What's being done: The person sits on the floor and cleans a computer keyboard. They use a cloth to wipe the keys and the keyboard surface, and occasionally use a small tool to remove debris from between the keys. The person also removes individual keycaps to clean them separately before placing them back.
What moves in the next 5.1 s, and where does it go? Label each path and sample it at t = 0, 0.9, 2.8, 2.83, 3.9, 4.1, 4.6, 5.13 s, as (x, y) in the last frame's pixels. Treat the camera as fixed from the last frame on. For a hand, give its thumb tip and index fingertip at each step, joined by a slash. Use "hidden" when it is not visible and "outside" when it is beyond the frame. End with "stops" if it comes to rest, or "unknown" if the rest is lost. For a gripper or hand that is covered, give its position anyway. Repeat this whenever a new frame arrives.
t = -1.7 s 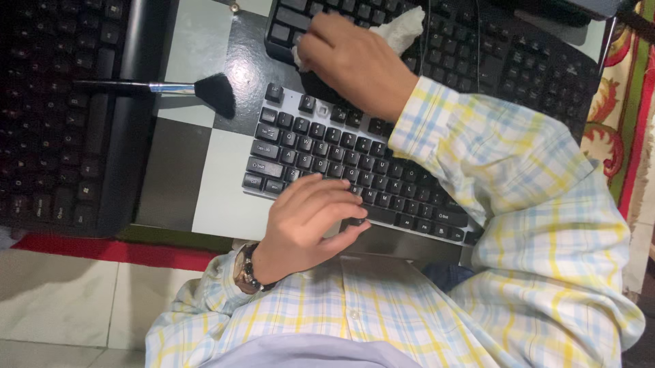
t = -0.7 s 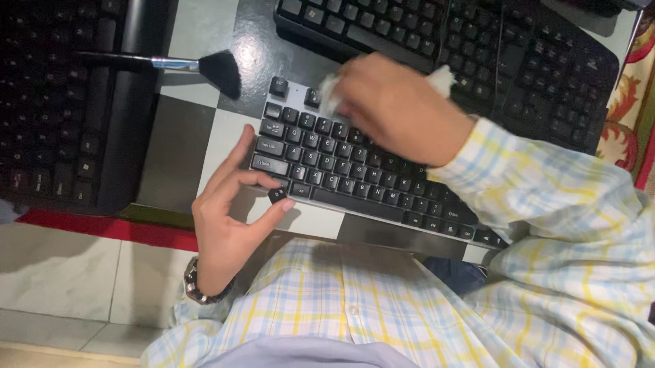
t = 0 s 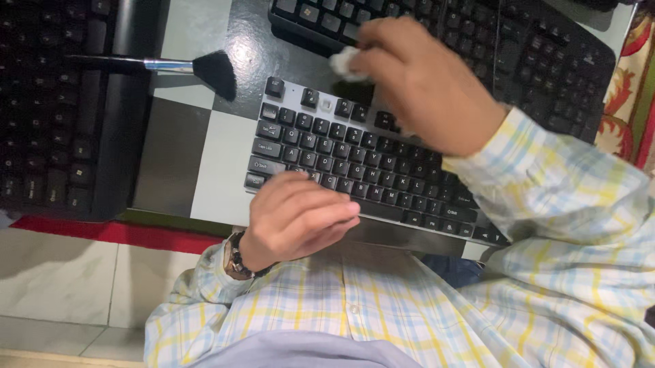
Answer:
crumpled white cloth: (348, 64) (420, 134) (419, 174) (416, 181) (447, 181) (416, 194) (428, 188) (613, 179)
black keycap: hidden hidden hidden hidden (380, 166) (385, 176) (382, 184) (379, 191)
left hand: (355, 212)/(350, 205) (408, 235)/(408, 222) (389, 209)/(365, 156) (388, 208)/(365, 155) (375, 179)/(383, 147) (386, 192)/(385, 156) (379, 183)/(389, 167) (382, 212)/(379, 174)
right hand: (384, 85)/(357, 58) (447, 166)/(433, 140) (429, 207)/(418, 183) (423, 209)/(411, 181) (457, 199)/(460, 179) (420, 211)/(410, 214) (425, 192)/(429, 184) (571, 147)/(605, 112)

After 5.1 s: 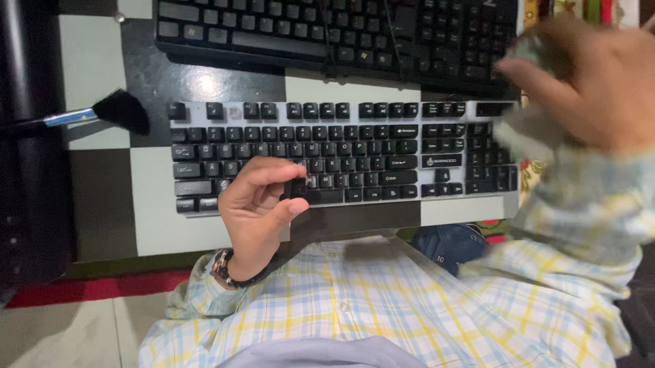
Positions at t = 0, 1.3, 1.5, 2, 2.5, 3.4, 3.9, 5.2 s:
crumpled white cloth: (527, 118) (307, 208) (313, 198) (291, 193) (309, 228) (321, 223) stops
black keycap: (297, 188) hidden hidden hidden hidden (231, 98) (230, 96) (233, 101)
left hand: (306, 206)/(292, 171) (314, 220)/(284, 180) (310, 226)/(273, 193) (294, 222)/(245, 197) (213, 118)/(217, 89) (232, 107)/(237, 81) (227, 106)/(237, 84) (231, 97)/(234, 82)
right hand: (479, 98)/(503, 55) (342, 227)/(322, 212) (343, 212)/(320, 202) (305, 202)/(283, 198) (326, 249)/(303, 249) (334, 245)/(317, 244) (334, 243)/(315, 243) (333, 248)/(316, 248)

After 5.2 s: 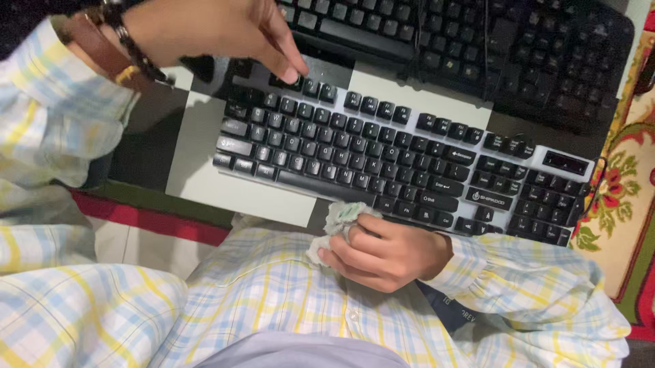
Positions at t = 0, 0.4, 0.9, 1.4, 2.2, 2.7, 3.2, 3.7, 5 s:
left hand: (292, 79)/(300, 66) (297, 81)/(306, 67) (295, 81)/(301, 69) (300, 65)/(306, 57) (293, 82)/(305, 67) (292, 88)/(305, 66) (297, 89)/(306, 65) (310, 97)/(314, 74) (305, 110)/(308, 72)
right hand: (342, 251)/(326, 244) (342, 250)/(326, 245) (343, 247)/(325, 243) (342, 249)/(324, 243) (344, 250)/(328, 243) (349, 249)/(326, 243) (347, 251)/(329, 243) (336, 241)/(328, 235) (356, 235)/(330, 219)

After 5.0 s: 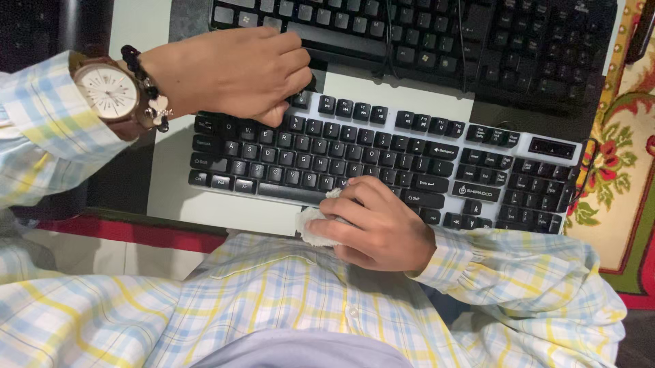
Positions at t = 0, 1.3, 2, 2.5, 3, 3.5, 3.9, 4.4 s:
crumpled white cloth: (317, 223) (365, 210) (285, 94) (350, 135) (333, 160) (339, 173) (340, 160) (354, 166)
black keycap: hidden (206, 127) (268, 131) (309, 148) (304, 151) (310, 166) hidden hidden
left hand: (280, 111)/(278, 72) (214, 146)/(195, 102) (263, 145)/(272, 111) (304, 163)/(315, 132) (307, 171)/(312, 144) (321, 176)/(310, 144) (324, 176)/(319, 143) (325, 167)/(325, 139)
right hand: (341, 237)/(311, 224) (378, 227)/(376, 202) (315, 106)/(296, 91) (384, 145)/(351, 118) (365, 165)/(329, 147) (365, 173)/(338, 160) (347, 162)/(327, 151) (354, 173)/(344, 167)

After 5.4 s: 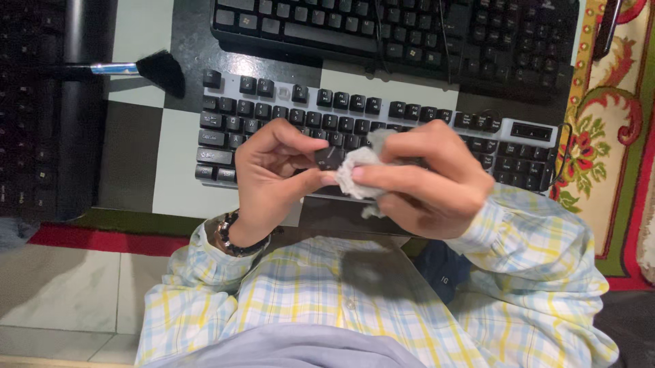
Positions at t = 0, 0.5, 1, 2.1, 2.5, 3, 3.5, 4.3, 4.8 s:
crumpled white cloth: (361, 172) (366, 168) (374, 149) (344, 174) (363, 177) (366, 145) (352, 159) (357, 162) (354, 169)
black keycap: (329, 157) (325, 167) hidden hidden (321, 175) (329, 166) (325, 157) (320, 141) (324, 145)
left hand: (332, 173)/(318, 148) (337, 177)/(318, 146) (339, 176)/(325, 147) (335, 199)/(311, 161) (338, 202)/(311, 164) (335, 183)/(317, 157) (325, 168)/(334, 140) (304, 151)/(322, 130) (308, 157)/(322, 136)
right hand: (383, 179)/(359, 167) (375, 185)/(371, 166) (362, 177)/(352, 169) (362, 184)/(347, 177) (366, 191)/(354, 182) (369, 167)/(362, 149) (358, 168)/(348, 155) (357, 175)/(335, 179) (380, 171)/(351, 152)

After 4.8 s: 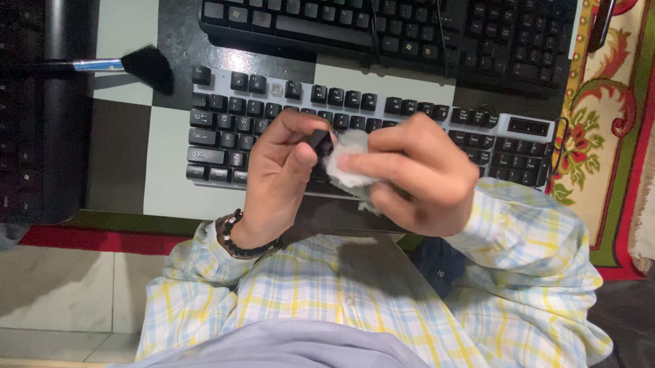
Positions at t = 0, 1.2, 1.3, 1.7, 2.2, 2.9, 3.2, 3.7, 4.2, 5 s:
crumpled white cloth: (351, 166) (350, 151) (348, 151) (370, 144) (381, 139) (366, 143) (366, 139) (341, 171) (282, 72) (301, 44)
black keycap: (320, 141) hidden hidden (321, 139) (332, 144) (341, 139) (336, 143) (328, 150) (261, 192) (233, 188)
left hand: (304, 154)/(319, 132) (325, 168)/(321, 143) (322, 167)/(320, 140) (302, 142)/(329, 133) (311, 147)/(338, 137) (322, 150)/(344, 138) (321, 155)/(339, 139) (311, 153)/(328, 142) (278, 198)/(243, 193) (254, 188)/(222, 197)
right hand: (378, 168)/(348, 148) (370, 171)/(345, 150) (365, 169)/(341, 154) (354, 172)/(345, 169) (367, 153)/(358, 144) (365, 163)/(346, 157) (375, 155)/(356, 152) (356, 184)/(350, 174) (309, 84)/(292, 69) (314, 82)/(310, 74)

